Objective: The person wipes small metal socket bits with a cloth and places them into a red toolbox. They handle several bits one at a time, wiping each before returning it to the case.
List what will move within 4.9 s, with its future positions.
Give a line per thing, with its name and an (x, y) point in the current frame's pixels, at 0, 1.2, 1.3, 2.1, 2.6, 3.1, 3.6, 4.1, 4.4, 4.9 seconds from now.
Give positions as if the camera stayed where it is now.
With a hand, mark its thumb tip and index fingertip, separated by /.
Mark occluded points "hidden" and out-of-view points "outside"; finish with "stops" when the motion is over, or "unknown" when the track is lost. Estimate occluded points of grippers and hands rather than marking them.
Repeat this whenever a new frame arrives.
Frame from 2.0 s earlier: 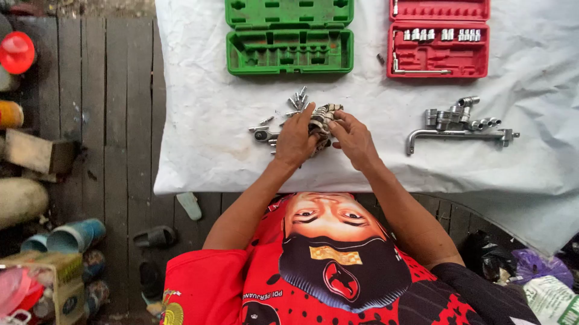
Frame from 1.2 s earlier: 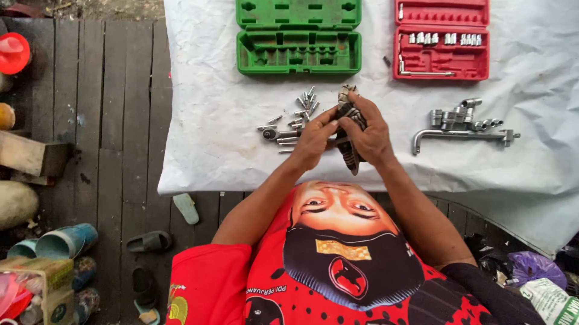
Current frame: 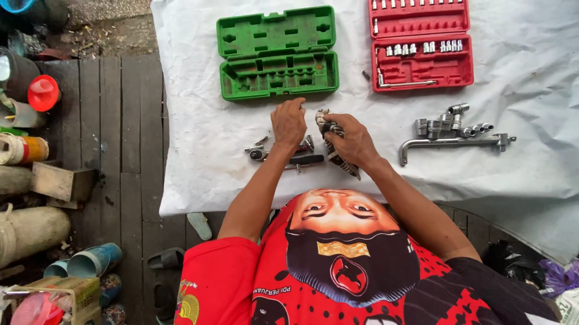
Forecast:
left hand: (302, 110)/(304, 100) (319, 118)/(320, 107) (318, 119)/(319, 109) (314, 119)/(313, 110) (314, 120)/(311, 116) (313, 118)/(315, 111) (323, 125)/(320, 113) (320, 127)/(329, 116) (317, 126)/(326, 119) (322, 132)/(330, 126)

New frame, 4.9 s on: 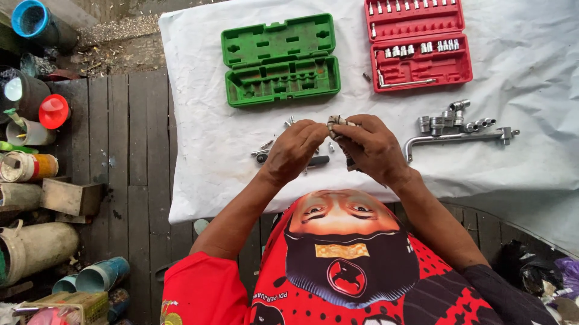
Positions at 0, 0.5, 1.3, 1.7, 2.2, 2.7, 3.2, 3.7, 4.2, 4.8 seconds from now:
striped dirty cloth rag: (337, 127) (340, 127) (355, 128) (355, 136) stops
left hand: (326, 134)/(333, 127) (323, 132)/(326, 128) (326, 134)/(327, 132) (327, 134)/(330, 131) (328, 133)/(323, 118) (333, 133)/(333, 122) (328, 126)/(329, 117) (328, 127)/(326, 116) (331, 132)/(327, 127) (330, 128)/(334, 123)
right hand: (340, 137)/(332, 125) (342, 136)/(336, 122) (347, 132)/(351, 113) (345, 131)/(341, 120) (344, 134)/(341, 119) (346, 133)/(344, 121) (342, 136)/(340, 123) (341, 135)/(339, 121) (344, 130)/(345, 118) (344, 131)/(344, 120)

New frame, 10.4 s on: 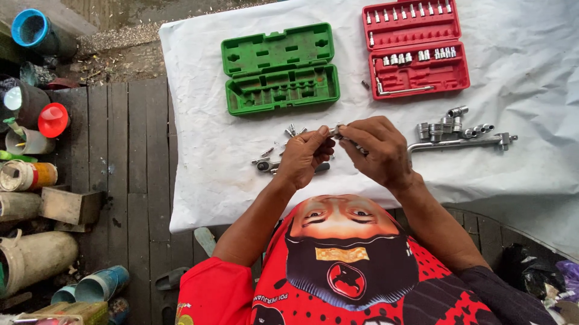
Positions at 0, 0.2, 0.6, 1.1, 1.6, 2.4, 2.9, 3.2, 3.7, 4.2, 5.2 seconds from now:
left hand: (324, 129)/(331, 132) (327, 133)/(334, 133) (328, 137)/(333, 128) (327, 138)/(326, 129) (331, 140)/(327, 129) (323, 131)/(312, 114) (328, 135)/(322, 119) (334, 140)/(330, 126) (334, 140)/(332, 127) (332, 140)/(332, 127) (334, 140)/(337, 128)
right hand: (346, 134)/(342, 129) (348, 134)/(347, 128) (346, 140)/(344, 130) (336, 150)/(342, 127) (345, 137)/(342, 130) (344, 138)/(341, 131) (351, 131)/(347, 126) stops

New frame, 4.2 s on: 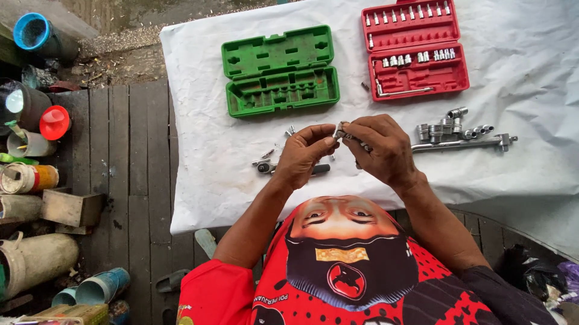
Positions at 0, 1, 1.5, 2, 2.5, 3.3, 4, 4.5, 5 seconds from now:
left hand: (332, 140)/(331, 128) (334, 140)/(337, 128) (334, 142)/(335, 129) (325, 132)/(329, 129) (325, 137)/(318, 121) (327, 142)/(333, 133) (328, 133)/(328, 131) (323, 131)/(326, 135) (324, 135)/(331, 136)

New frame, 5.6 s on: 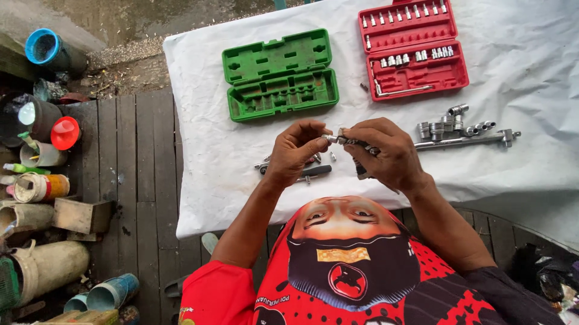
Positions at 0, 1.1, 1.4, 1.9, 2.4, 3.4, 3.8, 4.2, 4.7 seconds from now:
striped dirty cloth rag: (356, 144) (354, 149) (355, 149) (356, 146) (348, 149) (350, 142) (350, 138) (352, 133) (351, 133)
left hand: (325, 140)/(322, 124) (327, 144)/(329, 138) (326, 143)/(320, 127) (321, 136)/(305, 111) (328, 137)/(316, 114) (330, 139)/(319, 117) (325, 136)/(316, 117) (329, 141)/(321, 121) (329, 140)/(321, 119)
right hand: (350, 142)/(348, 133) (345, 145)/(341, 138) (343, 147)/(340, 139) (348, 146)/(348, 135) (343, 146)/(338, 138) (346, 137)/(342, 132) (348, 136)/(345, 130) (351, 130)/(349, 126) (350, 130)/(347, 125)

